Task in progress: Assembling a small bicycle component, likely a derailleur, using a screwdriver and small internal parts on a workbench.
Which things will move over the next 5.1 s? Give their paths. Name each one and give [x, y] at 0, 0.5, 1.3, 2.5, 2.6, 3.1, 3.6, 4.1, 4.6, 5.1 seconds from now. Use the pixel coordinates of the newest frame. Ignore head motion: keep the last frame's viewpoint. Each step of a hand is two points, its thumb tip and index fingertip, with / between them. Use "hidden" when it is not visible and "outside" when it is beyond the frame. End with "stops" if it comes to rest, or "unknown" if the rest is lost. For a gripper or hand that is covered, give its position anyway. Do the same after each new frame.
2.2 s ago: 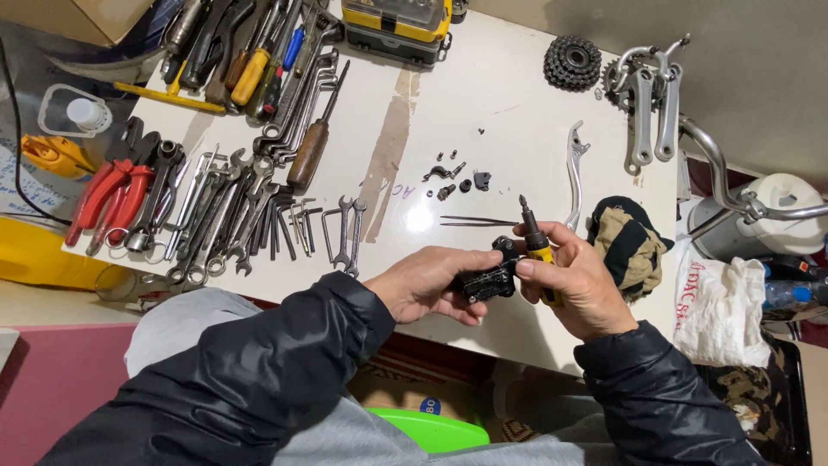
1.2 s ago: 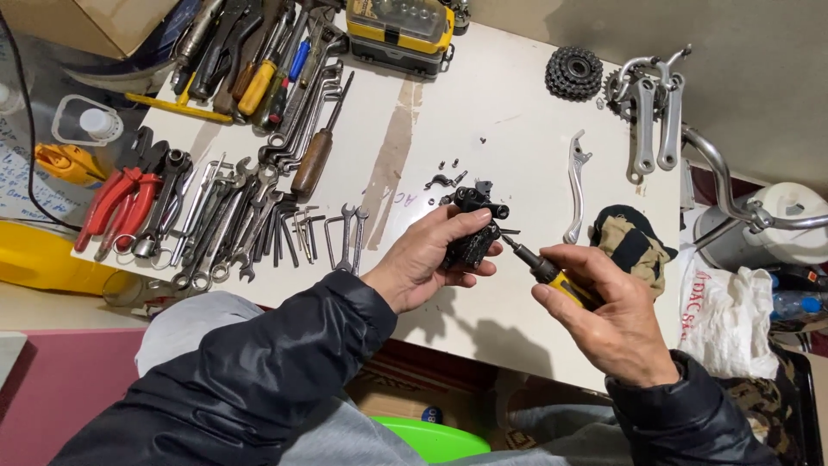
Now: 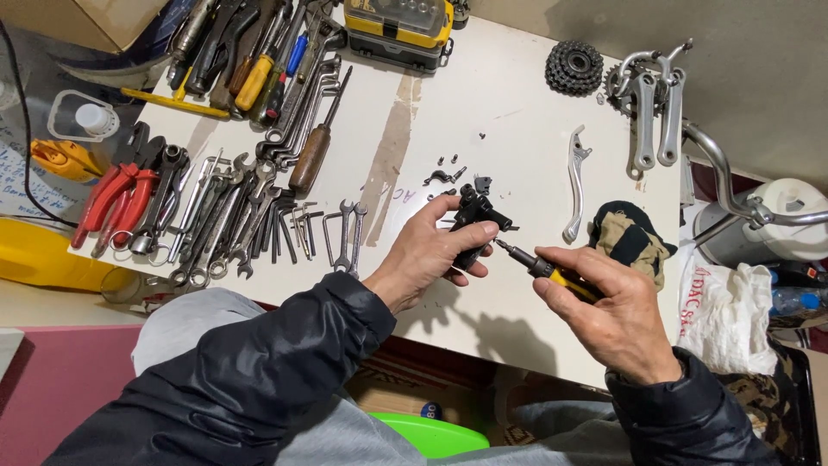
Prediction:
yellow and black screwdriver: [550, 272] [542, 276] [546, 279] [540, 283] stops
left hand: [494, 225]/[478, 214] [490, 229]/[484, 213] [490, 238]/[483, 211] stops
right hand: [538, 285]/[536, 250] [545, 275]/[528, 271] [523, 296]/[547, 266] [536, 274]/[535, 294] [539, 274]/[533, 301] [537, 275]/[529, 295] [532, 278]/[528, 274] [518, 298]/[541, 270] [520, 296]/[537, 274] [520, 296]/[536, 287]

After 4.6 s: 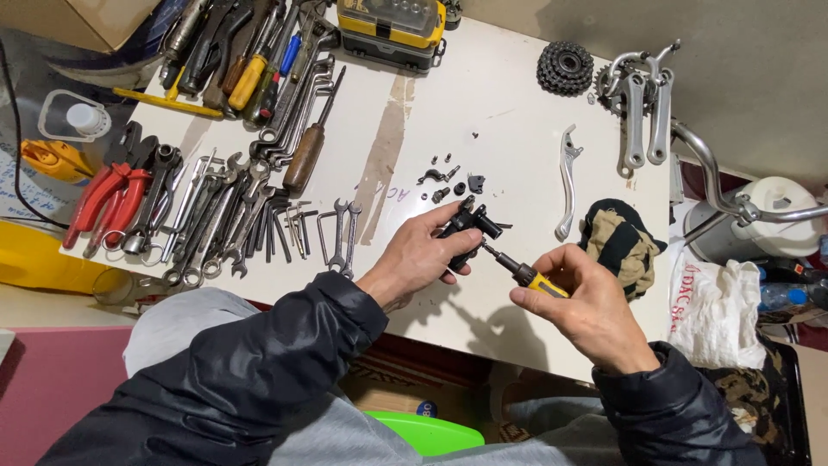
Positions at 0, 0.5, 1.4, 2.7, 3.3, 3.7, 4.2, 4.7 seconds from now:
left hand: [480, 235]/[471, 207] [480, 234]/[471, 206] [479, 232]/[470, 203] [478, 249]/[472, 204] stops
right hand: [512, 291]/[529, 270] [513, 291]/[528, 283] [514, 293]/[533, 270] [533, 266]/[524, 259] [506, 300]/[525, 265] [530, 267]/[526, 249] [517, 282]/[526, 263] [511, 289]/[527, 256]

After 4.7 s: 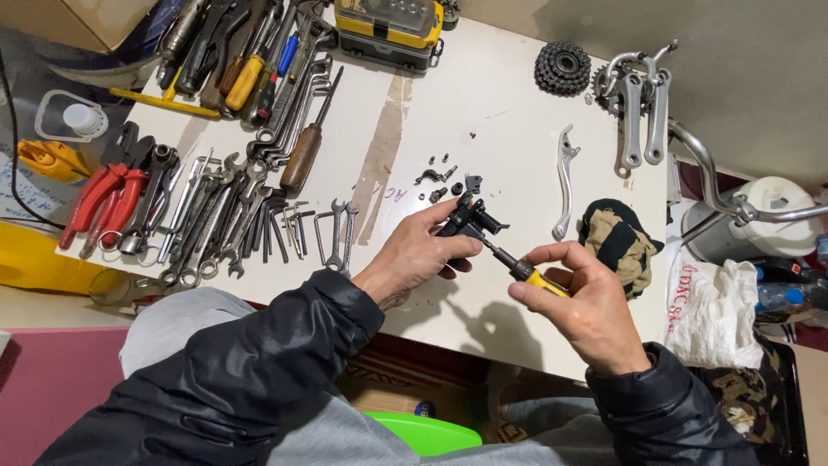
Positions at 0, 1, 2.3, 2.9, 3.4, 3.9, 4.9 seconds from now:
right hand: [509, 289]/[526, 256] [510, 290]/[527, 264] [512, 286]/[537, 250] [504, 293]/[532, 256] [515, 286]/[522, 273] [524, 279]/[514, 273] [523, 275]/[529, 281]

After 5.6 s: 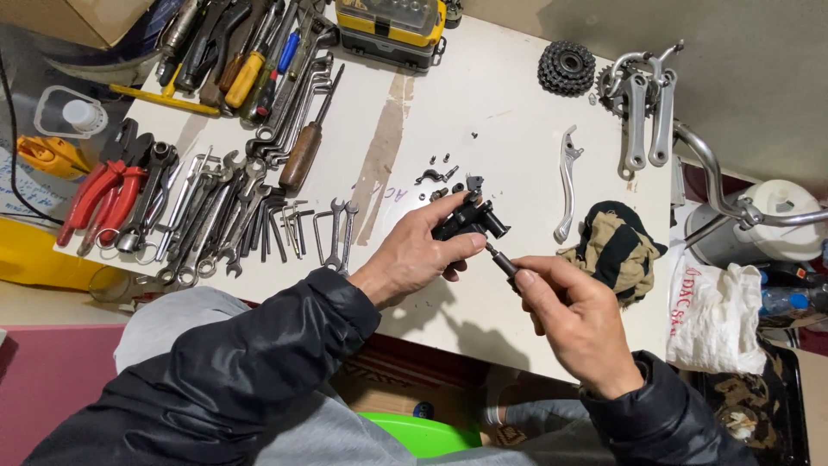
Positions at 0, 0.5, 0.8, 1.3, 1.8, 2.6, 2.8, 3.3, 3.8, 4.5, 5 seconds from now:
black bicycle component: [464, 224] [466, 221] [466, 220] [465, 222] [465, 224] [457, 221] [457, 219] [464, 218] [463, 214] [466, 208] [464, 207]
yellow and black screwdriver: [525, 283] [530, 279] [529, 281] [524, 288] [523, 288] [522, 281] [520, 282] [516, 286] [505, 290] [510, 300] [511, 289]
left hand: [484, 239]/[470, 191] [482, 232]/[487, 206] [478, 228]/[487, 215] [479, 232]/[469, 191] [479, 234]/[477, 197] [464, 201]/[471, 222] [463, 198]/[470, 215] [472, 201]/[474, 220] [476, 216]/[475, 213] [479, 218]/[469, 194] [477, 220]/[473, 191]
right hand: [522, 277]/[510, 270] [523, 278]/[526, 278] [518, 286]/[525, 276] [522, 279]/[526, 292] [520, 281]/[525, 294] [513, 285]/[504, 264] [509, 285]/[502, 266] [506, 286]/[497, 266] [494, 292]/[491, 269] [506, 279]/[485, 280] [495, 292]/[501, 276]

